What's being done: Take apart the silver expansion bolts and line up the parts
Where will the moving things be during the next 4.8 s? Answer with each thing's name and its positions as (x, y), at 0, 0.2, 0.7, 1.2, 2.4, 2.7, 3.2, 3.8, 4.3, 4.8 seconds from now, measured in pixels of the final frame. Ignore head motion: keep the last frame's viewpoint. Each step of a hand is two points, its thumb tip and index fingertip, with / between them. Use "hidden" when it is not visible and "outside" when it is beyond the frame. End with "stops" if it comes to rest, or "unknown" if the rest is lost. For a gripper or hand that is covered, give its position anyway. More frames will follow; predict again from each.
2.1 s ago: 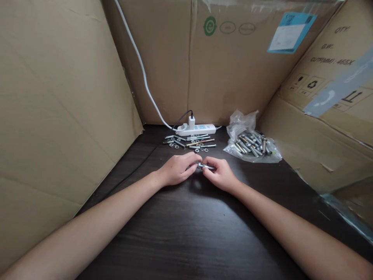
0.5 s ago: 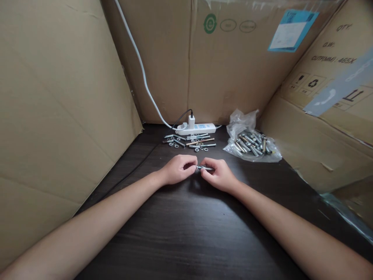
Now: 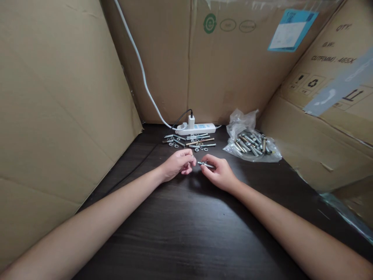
left hand: (197, 159)/(191, 161) (194, 160)/(190, 159) (197, 157)/(196, 164) (196, 166)/(197, 164) (199, 162)/(195, 165) (201, 160)/(197, 167) (200, 158)/(194, 165) (205, 164)/(198, 169) stops
right hand: (202, 167)/(201, 168) (201, 167)/(199, 166) (198, 169)/(192, 160) (198, 169)/(194, 160) (199, 167)/(197, 163) (204, 169)/(201, 167) (201, 167)/(198, 164) stops

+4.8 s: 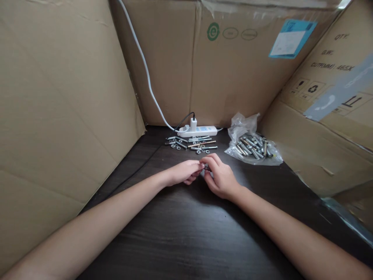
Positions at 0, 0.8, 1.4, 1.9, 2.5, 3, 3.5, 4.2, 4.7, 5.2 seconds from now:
silver expansion bolt: (207, 168) (207, 167) (192, 160) hidden hidden hidden hidden hidden hidden hidden
silver expansion sleeve: hidden (202, 166) (170, 152) (171, 149) (175, 152) hidden hidden hidden hidden hidden
left hand: (206, 165)/(199, 171) (202, 164)/(193, 171) (170, 157)/(166, 160) (169, 152)/(167, 152) (173, 154)/(174, 157) (170, 152)/(176, 149) (166, 147)/(170, 146) (183, 158)/(183, 161) (186, 163)/(186, 167) (186, 163)/(186, 167)
right hand: (207, 172)/(200, 164) (208, 171)/(203, 163) (195, 162)/(188, 159) (182, 153)/(178, 151) (186, 152)/(182, 149) (187, 151)/(182, 148) (181, 157)/(176, 158) (208, 145)/(205, 146) (247, 151)/(248, 145) (248, 150)/(249, 146)

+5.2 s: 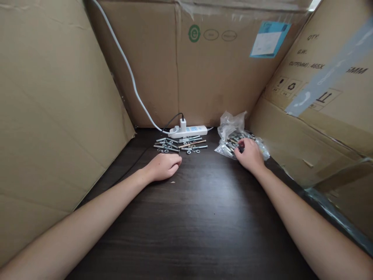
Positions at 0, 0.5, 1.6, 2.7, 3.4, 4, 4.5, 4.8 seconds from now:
silver expansion bolt: (241, 146) (232, 147) (197, 170) (198, 172) (200, 168) (202, 169) stops
silver hex nut: hidden (227, 145) (193, 169) (192, 171) (194, 167) (195, 168) stops
left hand: (176, 165)/(176, 168) (180, 166)/(184, 166) (190, 174)/(192, 170) (193, 166)/(187, 177) (193, 172)/(193, 170) stops
right hand: (236, 149)/(238, 144) (228, 148)/(226, 144) (195, 174)/(194, 173) (195, 176)/(192, 174) (196, 171)/(195, 172) (198, 171)/(197, 172) stops

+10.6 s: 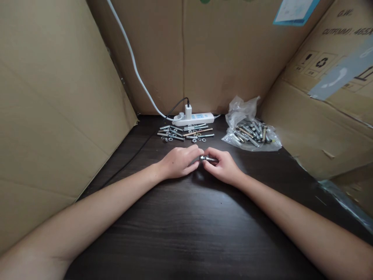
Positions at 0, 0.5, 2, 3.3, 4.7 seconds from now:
silver hex nut: (202, 158) (201, 158) (202, 157) (202, 158) (193, 161)
left hand: (198, 163)/(203, 157) (198, 159)/(200, 155) (198, 163)/(202, 157) (199, 163)/(202, 157) (195, 163)/(192, 160)

